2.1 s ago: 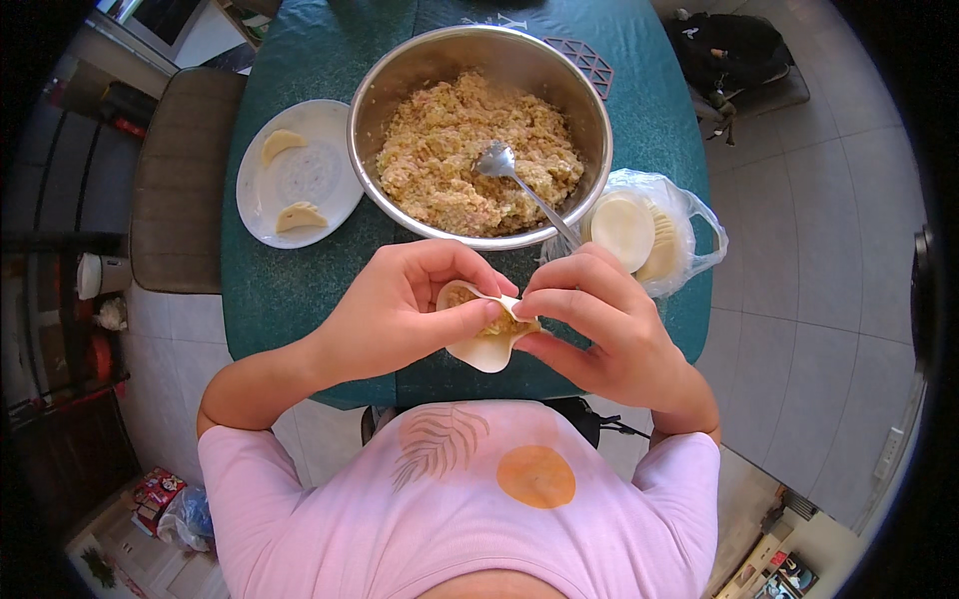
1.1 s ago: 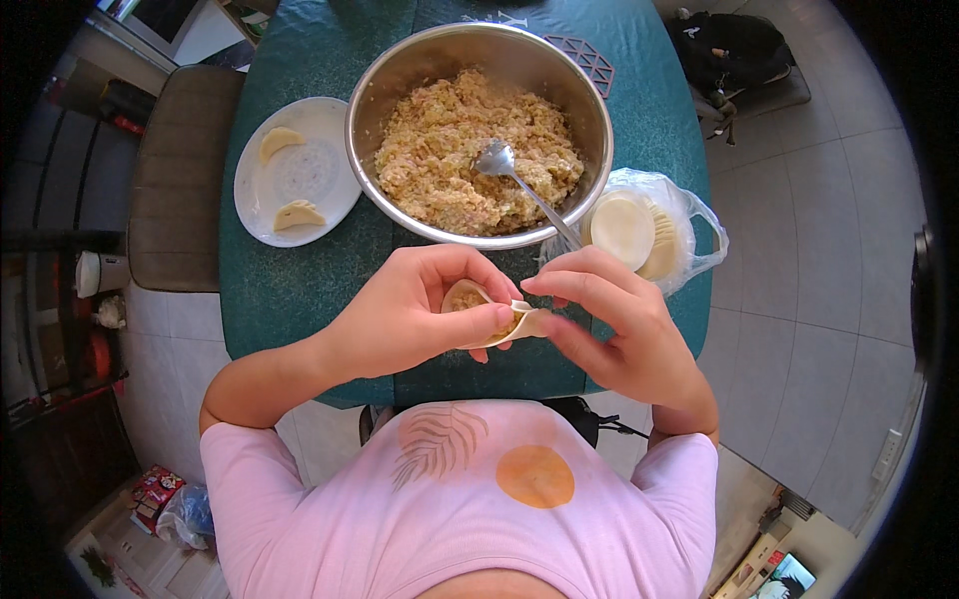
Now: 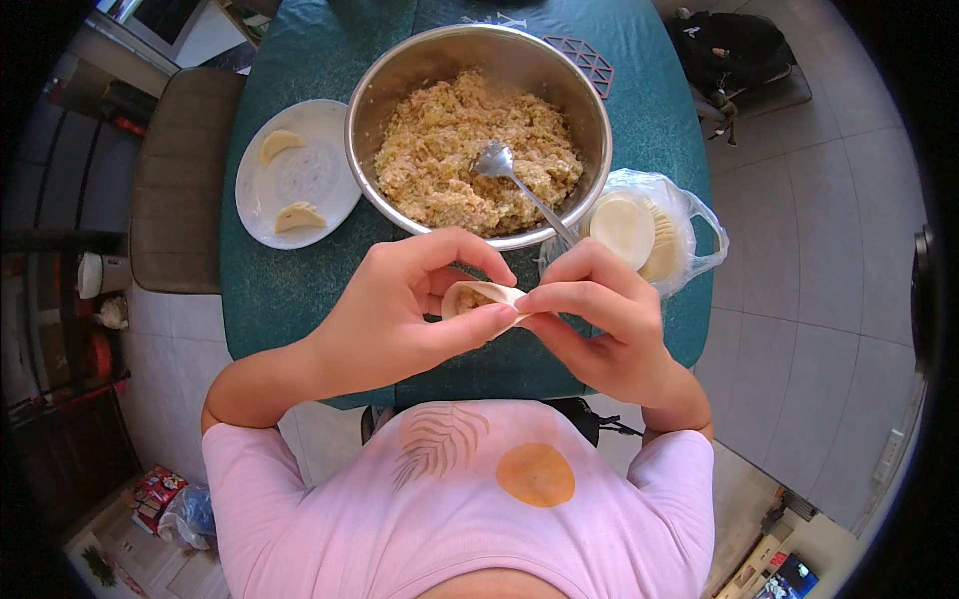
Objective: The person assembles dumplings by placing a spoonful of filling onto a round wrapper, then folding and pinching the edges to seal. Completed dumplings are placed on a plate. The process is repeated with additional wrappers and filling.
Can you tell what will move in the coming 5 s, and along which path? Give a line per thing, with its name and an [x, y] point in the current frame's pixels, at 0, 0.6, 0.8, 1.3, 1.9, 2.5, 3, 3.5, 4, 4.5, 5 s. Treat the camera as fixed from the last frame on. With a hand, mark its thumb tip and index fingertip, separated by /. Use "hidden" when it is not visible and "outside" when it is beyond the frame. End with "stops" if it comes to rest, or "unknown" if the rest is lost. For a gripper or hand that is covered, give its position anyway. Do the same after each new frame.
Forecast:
dumpling wrapper with filling: [482, 307] [489, 314] [491, 309] [505, 297] [507, 297] [510, 288] [521, 272] [503, 270] [499, 277] [496, 281] [502, 290]
left hand: [494, 315]/[501, 284] [490, 310]/[492, 292] [492, 313]/[496, 296] [490, 307]/[502, 269] [492, 298]/[500, 279] [492, 302]/[494, 286] [491, 267]/[506, 201] [493, 277]/[503, 222] [487, 288]/[494, 239] [485, 294]/[473, 251] [487, 301]/[471, 262]
right hand: [530, 320]/[531, 299] [526, 330]/[532, 305] [526, 327]/[531, 304] [536, 307]/[539, 286] [522, 312]/[522, 286] [525, 301]/[526, 277] [532, 262]/[540, 244] [516, 263]/[523, 240] [519, 272]/[515, 254] [514, 278]/[510, 255] [505, 291]/[510, 253]

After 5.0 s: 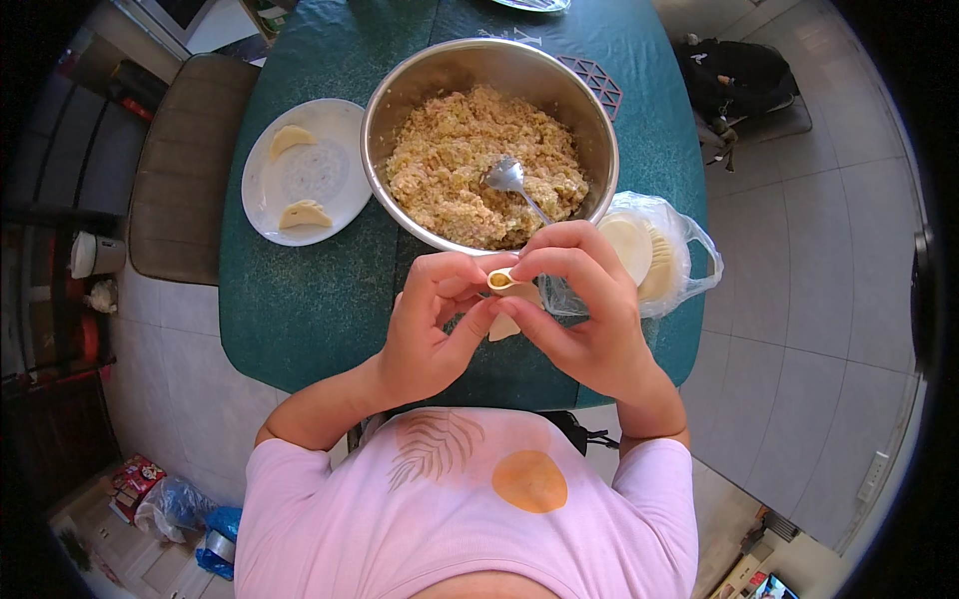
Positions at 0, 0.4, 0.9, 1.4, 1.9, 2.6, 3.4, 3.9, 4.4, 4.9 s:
dumpling wrapper with filling: [509, 301] [507, 308] [508, 313] [500, 321] [447, 317] [426, 333] [422, 312] stops
left hand: [493, 311]/[481, 272] [490, 313]/[491, 279] [496, 315]/[498, 259] [490, 312]/[493, 253] [434, 334]/[422, 294] [409, 352]/[402, 314] [433, 331]/[449, 278] stops
right hand: [512, 302]/[522, 266] [519, 303]/[516, 281] [516, 302]/[508, 274] [498, 316]/[498, 267] [454, 344]/[452, 274] [434, 357]/[426, 313] [447, 333]/[433, 308] [451, 328]/[425, 303] [447, 341]/[422, 313] [464, 329]/[439, 305]

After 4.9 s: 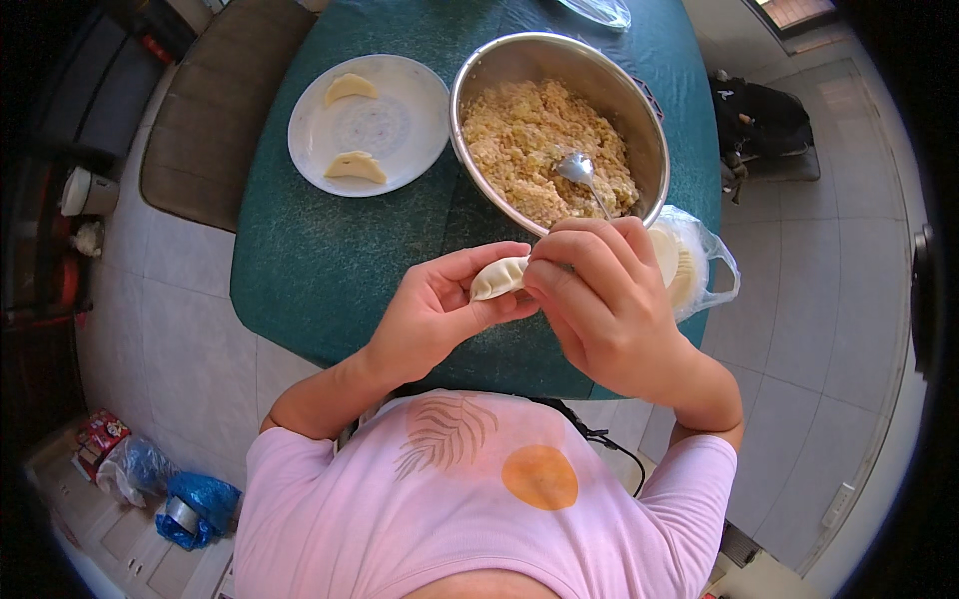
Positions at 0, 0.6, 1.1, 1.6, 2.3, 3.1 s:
dumpling wrapper with filling: [505, 277] [500, 277] [509, 270] [508, 276] [505, 287] [414, 305]
left hand: [508, 300]/[525, 248] [510, 298]/[524, 244] [499, 293]/[512, 236] [499, 304]/[512, 247] [507, 316]/[520, 253] [401, 346]/[413, 274]
right hand: [543, 301]/[536, 273] [537, 302]/[530, 276] [556, 290]/[561, 260] [557, 299]/[564, 263] [542, 308]/[535, 283] [569, 310]/[566, 295]

